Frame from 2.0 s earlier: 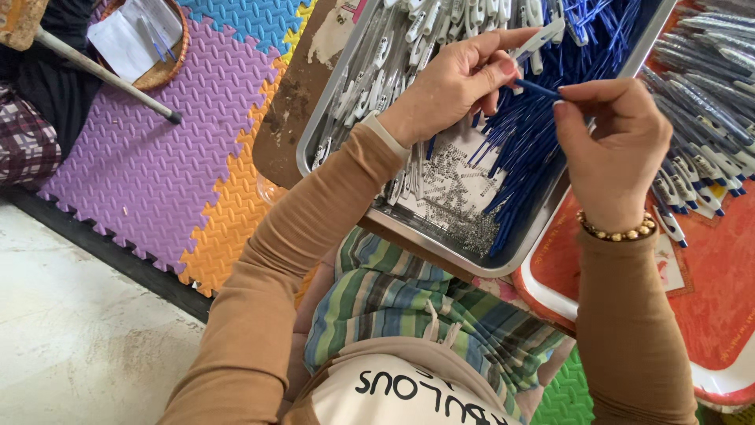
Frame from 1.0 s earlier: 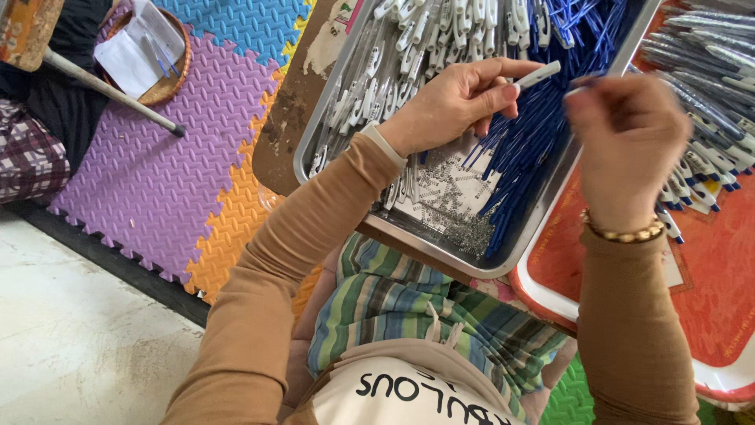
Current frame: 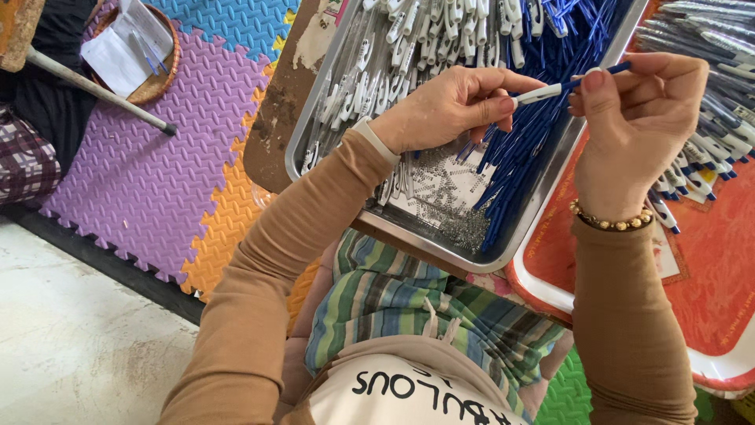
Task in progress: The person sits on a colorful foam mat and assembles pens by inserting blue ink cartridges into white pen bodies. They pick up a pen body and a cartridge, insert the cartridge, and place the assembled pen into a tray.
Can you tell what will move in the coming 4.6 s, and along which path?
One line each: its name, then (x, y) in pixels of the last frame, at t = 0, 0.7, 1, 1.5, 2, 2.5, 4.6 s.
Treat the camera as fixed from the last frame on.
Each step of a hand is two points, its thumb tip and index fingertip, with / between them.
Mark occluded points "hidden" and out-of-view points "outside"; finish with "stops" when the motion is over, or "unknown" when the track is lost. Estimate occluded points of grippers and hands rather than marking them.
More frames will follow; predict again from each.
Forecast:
blue ink cartridge: (590, 78) (579, 83) (570, 84) (559, 85) hidden hidden hidden
left hand: (515, 106)/(545, 88) (515, 107)/(543, 92) (514, 105)/(540, 93) (514, 104)/(541, 90) (512, 101)/(539, 83) (514, 98)/(527, 103) outside
right hand: (594, 67)/(632, 69) (576, 75)/(609, 83) (582, 66)/(607, 81) (575, 66)/(593, 81) (563, 69)/(566, 81) (565, 71)/(569, 74) (569, 71)/(569, 67)

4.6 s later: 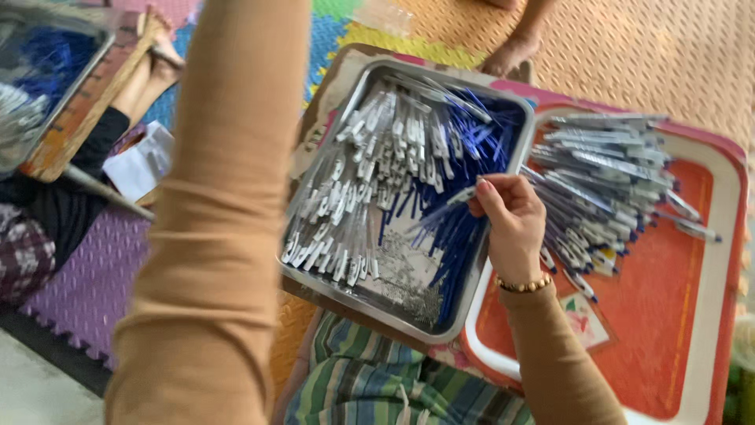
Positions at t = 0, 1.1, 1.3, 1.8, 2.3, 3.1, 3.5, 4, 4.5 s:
white and clear pen body: hidden hidden hidden hidden hidden hidden hidden (371, 155) (377, 180)
left hand: outside/(377, 11) (384, 147)/(398, 139) (385, 144)/(397, 136) (395, 149)/(408, 137) (380, 105)/(387, 99) (397, 120)/(395, 124) (384, 110)/(383, 103) (341, 99)/(366, 109) (383, 119)/(402, 117)
right hand: (481, 182)/(482, 178) (573, 132)/(606, 120) (576, 136)/(604, 127) (549, 148)/(571, 125) (430, 214)/(433, 186) (432, 210)/(440, 187) (436, 216)/(451, 194) (478, 183)/(475, 179) (490, 157)/(486, 144)

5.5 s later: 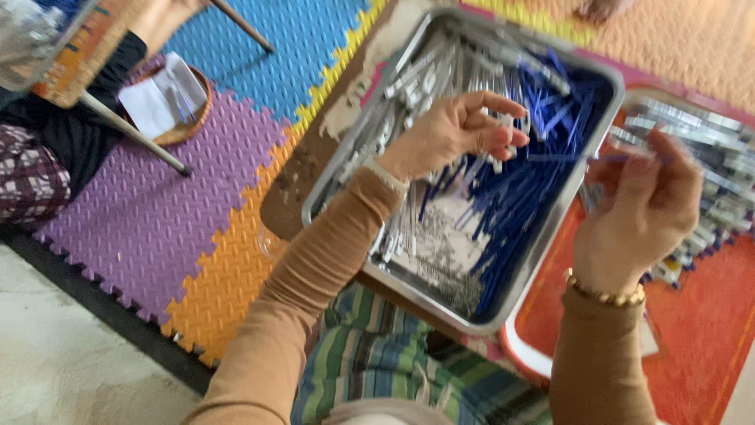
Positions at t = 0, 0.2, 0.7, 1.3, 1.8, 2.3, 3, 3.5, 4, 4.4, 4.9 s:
white and clear pen body: (493, 139) (502, 150) (500, 128) (504, 131) (504, 140) (514, 155) (515, 162) (515, 162) (513, 166) (514, 159) (498, 109)
thin blue ink refill: (590, 157) (598, 158) (479, 205) (461, 224) (467, 226) (594, 197) (562, 173) (594, 174) (593, 177) hidden hidden
left hand: (506, 138)/(524, 115) (510, 152)/(531, 136) (499, 134)/(525, 104) (505, 137)/(524, 110) (506, 145)/(522, 113) (510, 163)/(532, 150) (516, 172)/(541, 154) (515, 176)/(539, 158) (513, 177)/(538, 163) (514, 174)/(539, 155) (502, 125)/(519, 88)
right hand: (647, 155)/(652, 141) (653, 160)/(657, 138) (486, 201)/(487, 196) (457, 229)/(470, 224) (457, 234)/(466, 221) (554, 157)/(576, 167) (544, 160)/(546, 158) (676, 185)/(622, 156) (652, 181)/(603, 144) (557, 166)/(576, 127) (493, 189)/(485, 178)

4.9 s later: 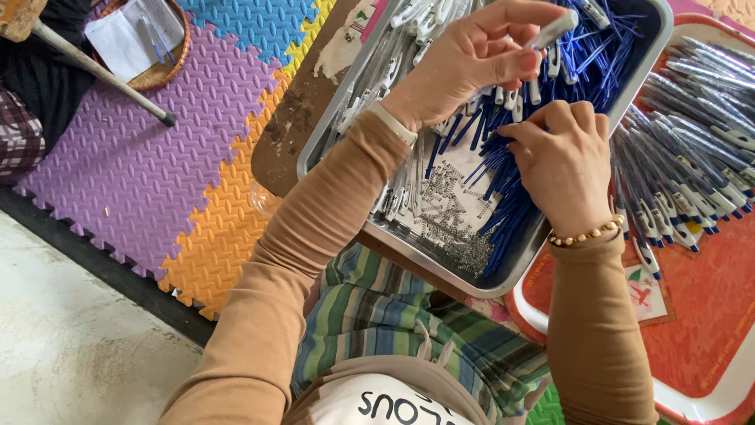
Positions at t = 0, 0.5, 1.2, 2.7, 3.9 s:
white and clear pen body: (533, 45) (539, 64) (546, 101) (553, 116) (553, 116)
blue ink cartridge: hidden (547, 135) (613, 110) (615, 110) (608, 105)
left hand: (537, 65)/(562, 17) (542, 81)/(569, 50) (550, 116)/(571, 95) (559, 129)/(574, 112) (555, 130)/(572, 109)
right hand: (511, 144)/(504, 131) (524, 128)/(527, 122) (618, 107)/(617, 107) (627, 99)/(646, 74) (614, 100)/(637, 98)

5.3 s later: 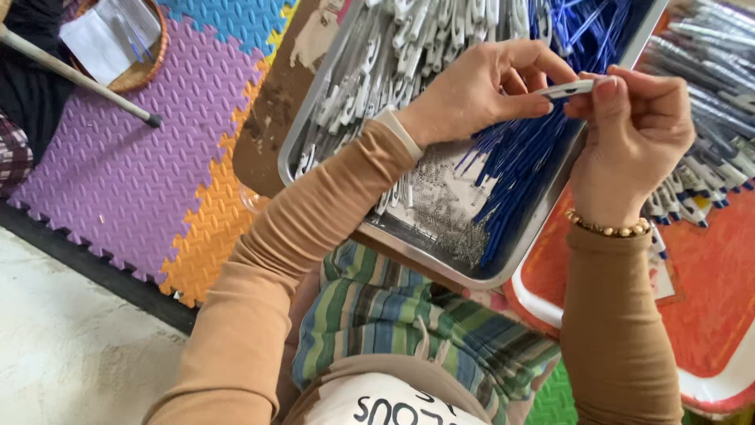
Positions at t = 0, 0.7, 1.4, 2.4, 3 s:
left hand: (560, 110)/(575, 87) (541, 110)/(577, 77) (549, 107)/(552, 102) (520, 42)/(526, 46) (513, 21)/(521, 24)
right hand: (613, 74)/(613, 84) (621, 72)/(606, 83) (612, 77)/(605, 78) outside (585, 47)/(593, 46)

